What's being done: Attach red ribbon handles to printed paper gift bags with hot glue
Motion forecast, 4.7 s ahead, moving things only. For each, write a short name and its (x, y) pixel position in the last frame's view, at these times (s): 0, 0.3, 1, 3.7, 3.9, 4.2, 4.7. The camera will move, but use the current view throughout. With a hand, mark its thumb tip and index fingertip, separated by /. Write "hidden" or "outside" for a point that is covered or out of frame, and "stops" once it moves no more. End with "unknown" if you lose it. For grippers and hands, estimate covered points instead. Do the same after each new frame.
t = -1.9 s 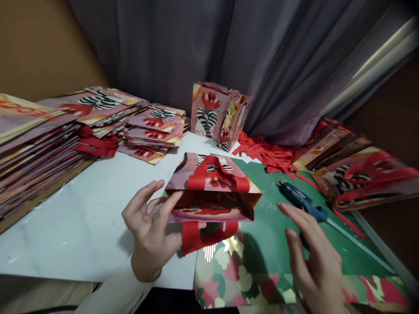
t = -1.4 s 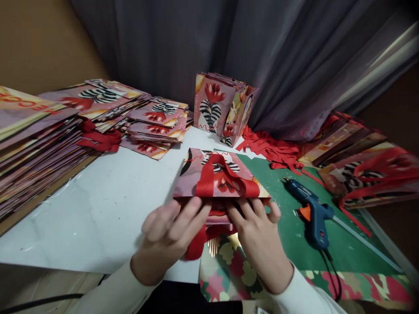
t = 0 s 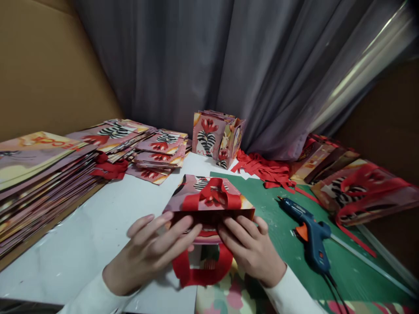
printed gift bag with red handles: (209, 209) (214, 219) (208, 247) outside outside outside outside
right hand: (231, 239)/(219, 233) (250, 232)/(264, 219) (239, 207)/(234, 199) unknown

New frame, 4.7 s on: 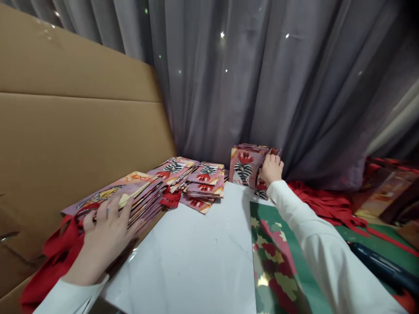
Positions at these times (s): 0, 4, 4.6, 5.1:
pink printed gift bag: (266, 174) (248, 195) (246, 193) (249, 197)
red ribbon strip: hidden (279, 298) outside (284, 252)
left hand: (139, 214)/(133, 201) (263, 222)/(258, 223) (262, 220)/(259, 218) (264, 226)/(262, 225)
right hand: (264, 164)/(267, 155) (267, 246)/(263, 258) unknown

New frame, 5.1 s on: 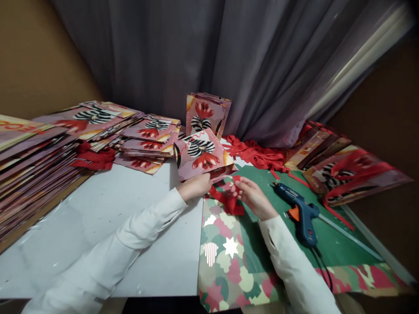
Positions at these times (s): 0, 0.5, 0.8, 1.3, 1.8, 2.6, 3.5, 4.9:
pink printed gift bag: (202, 156) (205, 159) (207, 160) (207, 159) (208, 159) (213, 161) (213, 163) (215, 164)
red ribbon strip: (228, 200) (227, 201) (223, 201) (223, 201) (223, 201) (225, 199) (229, 204) (232, 209)
left hand: (214, 181)/(213, 181) (216, 188)/(214, 187) (219, 186)/(214, 184) (219, 186)/(214, 181) (220, 185)/(214, 181) (213, 190)/(208, 189) (201, 206)/(210, 203) (198, 207)/(212, 198)
right hand: (237, 182)/(239, 185) (225, 182)/(226, 190) (224, 185)/(224, 193) (223, 184)/(224, 194) (223, 184)/(225, 190) (231, 180)/(234, 184) (229, 173)/(227, 173) (213, 237)/(210, 213)

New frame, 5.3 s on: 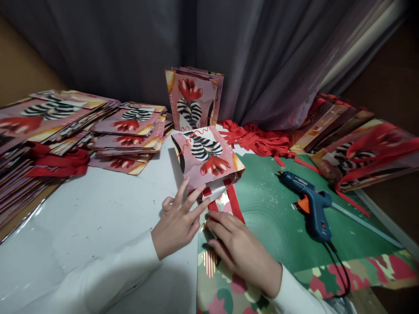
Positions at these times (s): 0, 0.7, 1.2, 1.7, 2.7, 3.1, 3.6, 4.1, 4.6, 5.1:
red ribbon strip: (232, 208) (221, 224) (229, 227) stops
blue hot glue gun: (311, 198) (311, 198) (311, 198) (311, 198) (312, 196) (336, 191) (282, 201) (243, 193) (233, 190) (236, 190)
left hand: (197, 213)/(214, 197) (197, 214)/(213, 199) (196, 214)/(211, 201) (195, 214)/(211, 200) (195, 213)/(210, 203) (196, 213)/(210, 203) (195, 212)/(209, 203) (195, 213)/(208, 205) (187, 216)/(205, 206) (188, 217)/(209, 204)
right hand: (211, 239)/(203, 223) (221, 222)/(215, 208) (235, 218)/(229, 201) (248, 213)/(245, 195) (306, 211)/(313, 215) (333, 221)/(317, 215) (277, 227)/(271, 219) (252, 212)/(250, 207) (244, 209)/(237, 207) unknown

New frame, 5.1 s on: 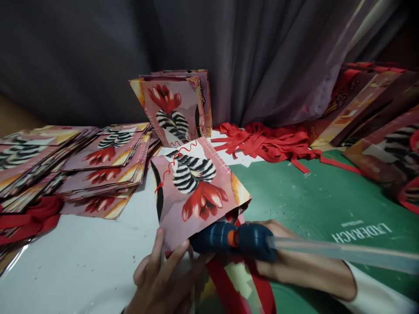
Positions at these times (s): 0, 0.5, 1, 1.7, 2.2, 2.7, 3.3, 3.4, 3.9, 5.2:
blue hot glue gun: (244, 240) (249, 236) (253, 233) (261, 238) (260, 244) (236, 262) (302, 271) (304, 273) (258, 257) (245, 244)
left hand: (182, 279)/(208, 261) (179, 282)/(205, 259) (178, 280)/(206, 258) (191, 283)/(207, 260) (198, 284)/(207, 261) (200, 284)/(211, 257) (196, 285)/(207, 262) (195, 285)/(207, 262) (188, 284)/(207, 264) (189, 282)/(209, 263)

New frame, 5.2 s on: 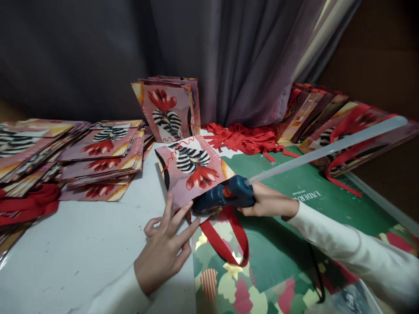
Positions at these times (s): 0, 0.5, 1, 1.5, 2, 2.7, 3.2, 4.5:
pink printed gift bag: (194, 167) (194, 169) (193, 169) (191, 171) (188, 172) stops
blue hot glue gun: (226, 194) (236, 196) (244, 192) (249, 188) (249, 186) (250, 188) (244, 191) (267, 195)
left hand: (187, 235)/(201, 222) (188, 236)/(201, 221) (189, 238)/(202, 222) (193, 239)/(202, 223) (195, 239)/(201, 223) (193, 240)/(202, 225) (196, 240)/(205, 223) (193, 238)/(201, 225)
right hand: (243, 211)/(236, 205) (247, 211)/(245, 203) (252, 207)/(251, 199) (258, 202)/(263, 195) (258, 198)/(260, 189) (261, 205)/(262, 195) (258, 197)/(264, 200) (269, 222)/(275, 213)

